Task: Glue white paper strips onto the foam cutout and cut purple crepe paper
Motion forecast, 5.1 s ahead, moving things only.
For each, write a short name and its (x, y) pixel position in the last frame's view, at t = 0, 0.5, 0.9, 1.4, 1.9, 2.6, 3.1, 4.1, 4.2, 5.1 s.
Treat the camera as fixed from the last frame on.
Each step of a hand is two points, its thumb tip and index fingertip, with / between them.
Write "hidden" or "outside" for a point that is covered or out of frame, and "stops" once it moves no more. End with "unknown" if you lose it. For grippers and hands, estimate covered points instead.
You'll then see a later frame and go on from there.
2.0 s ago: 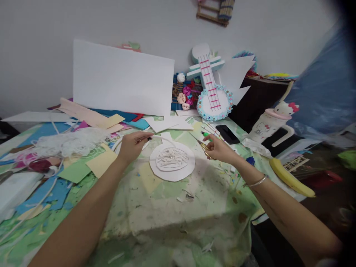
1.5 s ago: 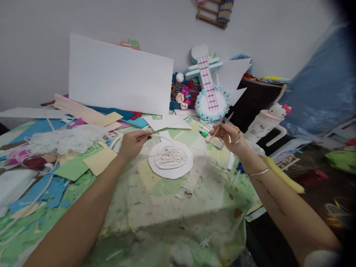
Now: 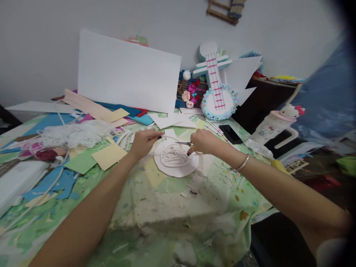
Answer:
gold-handled scissors: (188, 145) (186, 152) (189, 140) (189, 144) (195, 146) (187, 143) (187, 145) (186, 147) (188, 147) (189, 150)
thin white paper strip: (171, 138) (164, 131) (176, 139) (177, 142) (173, 141) (177, 143) (176, 144) (178, 146) (179, 146) (180, 149)
left hand: (158, 137)/(164, 134) (156, 133)/(156, 130) (167, 138)/(166, 136) (168, 143)/(173, 141) (165, 139)/(164, 139) (171, 143)/(173, 143) (169, 142)/(169, 143) (172, 144)/(174, 145) (172, 144)/(175, 145) (176, 147)/(178, 148)
right hand: (188, 153)/(194, 144) (180, 158)/(190, 156) (187, 150)/(196, 141) (189, 153)/(194, 143) (193, 155)/(202, 144) (187, 151)/(194, 142) (188, 153)/(193, 144) (189, 154)/(193, 145) (190, 154)/(195, 145) (190, 157)/(195, 149)

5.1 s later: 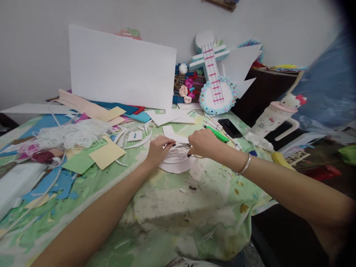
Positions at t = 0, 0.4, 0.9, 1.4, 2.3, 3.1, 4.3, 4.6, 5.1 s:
gold-handled scissors: (187, 146) (189, 146) (207, 140) (214, 155) (215, 156) (215, 156) (232, 150) (231, 150) (227, 151)
left hand: (173, 143)/(176, 144) (173, 142)/(177, 141) (172, 142)/(174, 142) (178, 142)/(182, 145) (180, 149)/(183, 146) (179, 147)/(185, 149) (131, 147)/(128, 146) (116, 152)/(118, 154) (138, 142)/(138, 145)
right hand: (188, 152)/(194, 144) (192, 152)/(197, 145) (203, 147)/(213, 142) (209, 160)/(216, 159) (210, 160)/(217, 158) (210, 160)/(217, 158) (225, 150)/(227, 151) (224, 151)/(226, 152) (221, 153)/(224, 152)

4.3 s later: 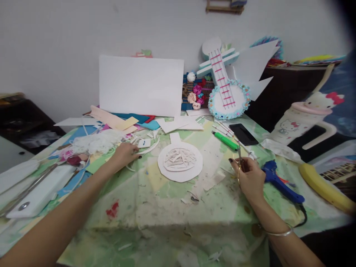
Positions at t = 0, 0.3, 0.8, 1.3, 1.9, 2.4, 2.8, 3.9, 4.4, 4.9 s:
gold-handled scissors: (240, 160) (238, 159) (235, 161) (208, 164) (183, 161) (181, 159) (191, 150) (225, 145) stops
short white paper strip: hidden hidden (148, 148) (167, 152) (171, 160) (170, 160) (168, 157) hidden hidden hidden
left hand: (139, 154)/(138, 152) (126, 158)/(129, 160) (146, 149)/(146, 151) (164, 150)/(163, 153) (171, 158)/(168, 160) (169, 157)/(167, 160) (165, 156)/(164, 158) (163, 159)/(164, 158) (164, 158)/(167, 158) (167, 140)/(169, 139)
right hand: (231, 160)/(236, 161) (230, 160)/(234, 162) (227, 162)/(232, 162) (203, 169)/(210, 175) (173, 162)/(182, 171) (171, 163)/(183, 168) (182, 150)/(189, 159) (219, 142)/(218, 151) (217, 144)/(217, 152) (218, 142)/(218, 151)

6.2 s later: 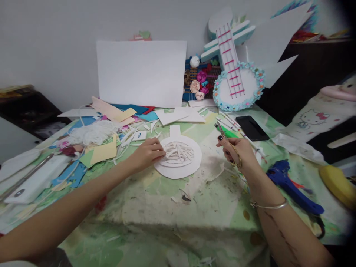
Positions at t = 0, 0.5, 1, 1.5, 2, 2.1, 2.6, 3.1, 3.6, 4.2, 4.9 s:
small white paper piece: hidden hidden hidden (160, 128) (184, 148) (185, 150) (190, 153) (190, 156) hidden hidden hidden
left hand: (164, 156)/(166, 156) (161, 159)/(166, 160) (151, 134)/(153, 134) (158, 130)/(159, 132) (184, 146)/(183, 145) (184, 148)/(184, 148) (187, 151)/(189, 151) (191, 155)/(192, 155) (185, 168)/(186, 168) (182, 166)/(185, 167) (187, 159)/(198, 155)

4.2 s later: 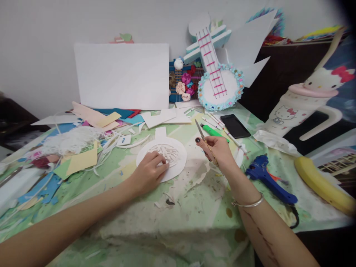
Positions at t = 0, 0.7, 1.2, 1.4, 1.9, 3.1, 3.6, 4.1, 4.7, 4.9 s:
gold-handled scissors: (205, 141) (203, 140) (204, 142) (204, 141) (204, 141) (231, 135) (207, 136) (201, 141) (190, 146) (183, 147)
wider white paper strip: hidden hidden hidden hidden hidden hidden hidden hidden (122, 123) (133, 123)
left hand: (165, 169)/(169, 169) (170, 161)/(182, 156) (172, 165)/(181, 154) (168, 165)/(178, 153) (167, 164)/(176, 152) (124, 138)/(128, 138) (139, 131)/(137, 132) (122, 135)/(119, 131) (119, 126)/(117, 125) (127, 123)/(128, 123)
right hand: (196, 138)/(202, 149) (195, 139)/(203, 151) (195, 139)/(205, 151) (195, 139)/(205, 151) (195, 140)/(205, 151) (221, 129)/(230, 123) (199, 142)/(208, 131) (195, 147)/(200, 139) (188, 152)/(191, 145) (182, 153)/(185, 146)

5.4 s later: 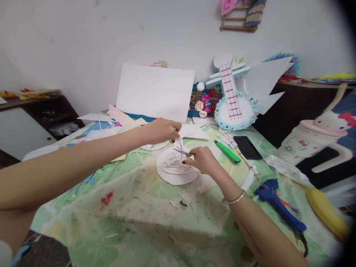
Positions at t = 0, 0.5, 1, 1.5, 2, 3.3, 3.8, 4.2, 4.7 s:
wider white paper strip: (181, 144) (182, 144) (189, 152) (188, 152) (186, 152) (184, 148) (190, 155) (189, 155) (186, 151)
right hand: (185, 160)/(190, 160) (191, 158)/(196, 153) (190, 158)/(195, 158) (188, 164)/(194, 159) (187, 165)/(192, 157) (191, 160)/(197, 154) (190, 161)/(194, 158) (189, 163)/(194, 161) (189, 163)/(196, 156)

